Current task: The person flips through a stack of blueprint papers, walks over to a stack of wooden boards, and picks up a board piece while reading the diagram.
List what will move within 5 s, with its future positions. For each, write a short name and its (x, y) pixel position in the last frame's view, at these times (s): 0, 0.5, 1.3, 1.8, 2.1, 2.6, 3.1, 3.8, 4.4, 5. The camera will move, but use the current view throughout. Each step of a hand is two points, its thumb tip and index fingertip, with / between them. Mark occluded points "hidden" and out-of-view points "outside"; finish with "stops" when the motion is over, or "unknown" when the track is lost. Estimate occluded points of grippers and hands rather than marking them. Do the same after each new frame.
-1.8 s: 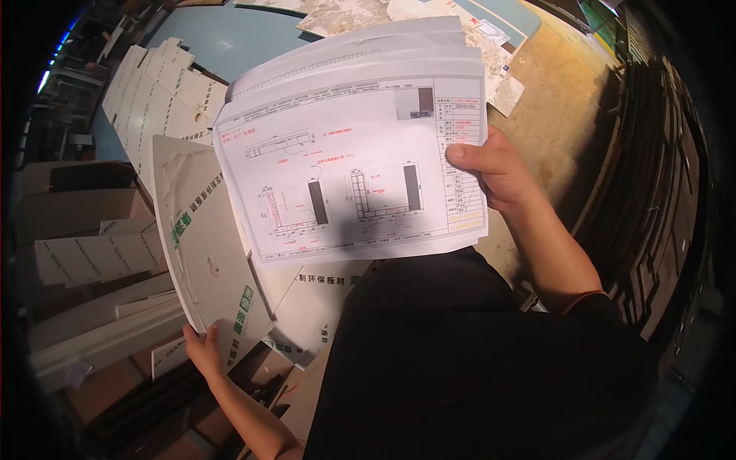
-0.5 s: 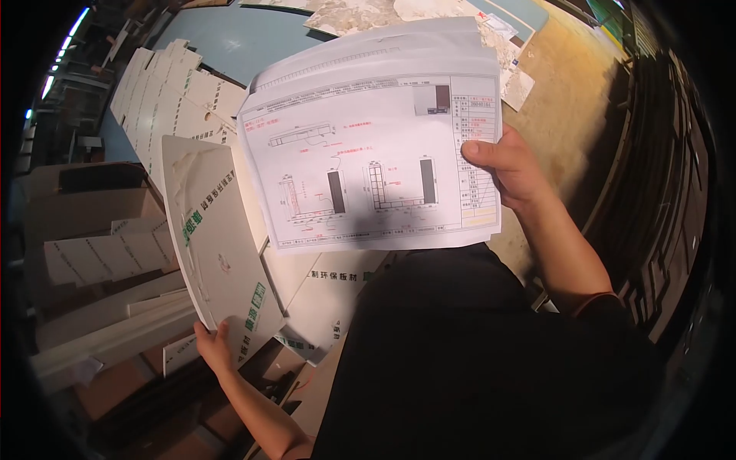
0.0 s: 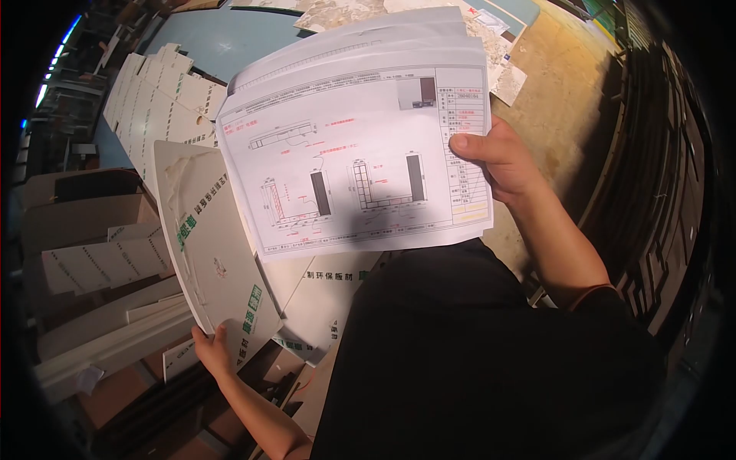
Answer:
stack of blueprint papers: (358, 151) (355, 149) (351, 149) (352, 149) (352, 149) (352, 148) (353, 151) (352, 151) (346, 151) (342, 153)

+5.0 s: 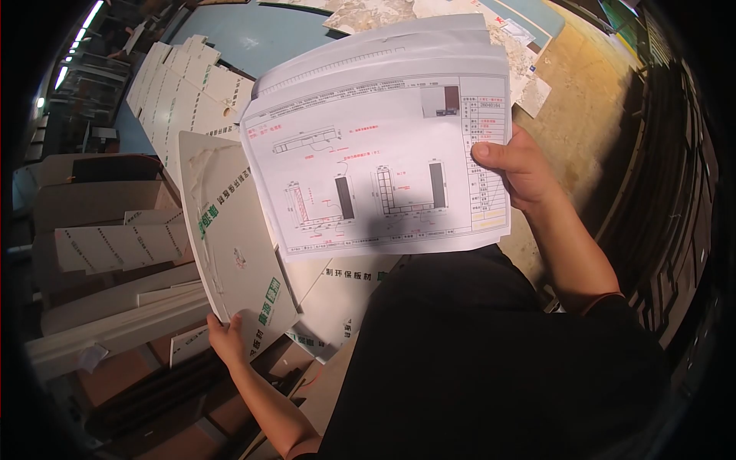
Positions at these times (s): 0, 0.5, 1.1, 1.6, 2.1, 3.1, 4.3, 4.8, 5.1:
stack of blueprint papers: (378, 154) (378, 155) (378, 157) (380, 156) (379, 156) (378, 157) (387, 155) (388, 150) (372, 177)
white board piece with green print and sticker: (236, 244) (237, 243) (237, 243) (237, 244) (237, 244) (237, 244) (234, 244) (262, 228) (263, 216)
right hand: (477, 148)/(457, 118) (475, 149)/(457, 118) (478, 152)/(457, 120) (479, 151)/(459, 121) (477, 150)/(458, 121) (477, 152)/(456, 121) (480, 148)/(463, 120) (471, 145)/(458, 120) (451, 151)/(434, 125)

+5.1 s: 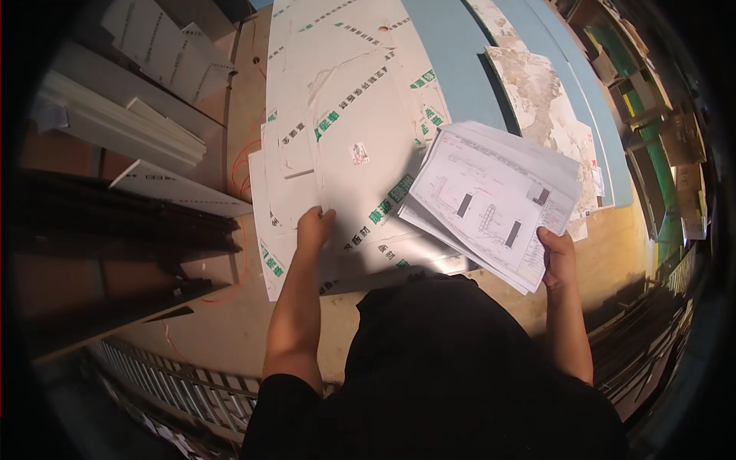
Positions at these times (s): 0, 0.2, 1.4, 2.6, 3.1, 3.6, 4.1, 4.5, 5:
stack of blueprint papers: (492, 202) (488, 205) (500, 198) (505, 198) (503, 195) (509, 189) stops
white board piece with green print and sticker: (363, 143) (378, 130) stops
left hand: (330, 212)/(324, 215) (291, 186)/(285, 168) (528, 161)/(555, 129) (500, 191)/(518, 185) (482, 172)/(487, 170) (436, 181)/(443, 175) stops
right hand: (542, 229)/(537, 209) (537, 228)/(532, 208) (546, 231)/(544, 215) (544, 238)/(545, 223) stops

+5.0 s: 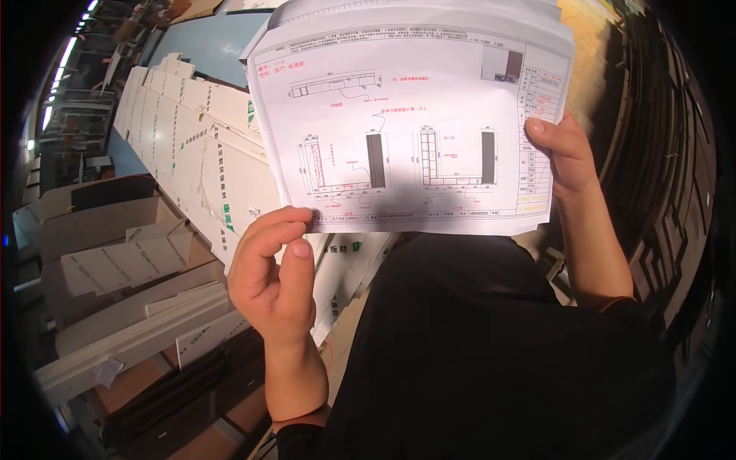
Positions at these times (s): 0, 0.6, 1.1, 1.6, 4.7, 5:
left hand: (302, 242)/(299, 227) (302, 248)/(301, 231) (303, 251)/(302, 231) (309, 252)/(303, 235) (318, 273)/(309, 256) (316, 271)/(308, 255)
right hand: (533, 125)/(503, 94) (534, 123)/(504, 93) (537, 123)/(506, 94) (538, 123)/(508, 94) (544, 115)/(508, 85) unknown

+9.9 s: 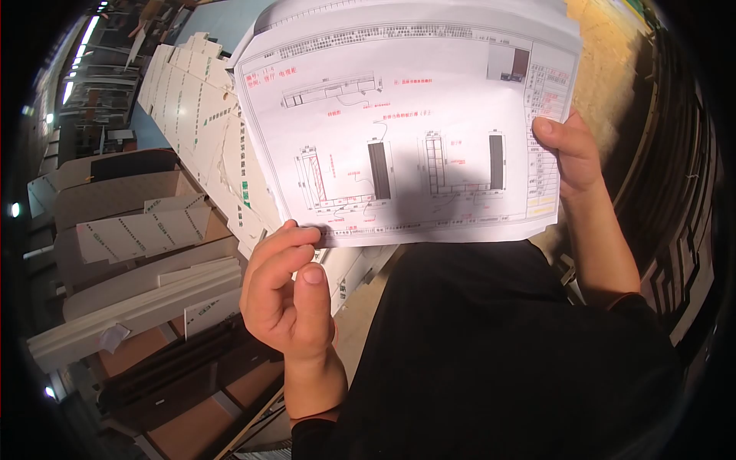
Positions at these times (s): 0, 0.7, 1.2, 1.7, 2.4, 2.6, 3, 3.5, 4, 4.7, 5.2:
stack of blueprint papers: (408, 123) (406, 122) (404, 127) (405, 127) (404, 129) (403, 131) (404, 136) (393, 141) (395, 137) (444, 107) (439, 111)
right hand: (539, 122)/(508, 90) (538, 121)/(504, 86) (537, 123)/(503, 88) (534, 122)/(501, 90) (535, 123)/(502, 91) (534, 125)/(501, 91) (537, 127)/(500, 92) (532, 128)/(496, 91) (531, 122)/(495, 89) (541, 116)/(528, 90) (526, 123)/(517, 98)

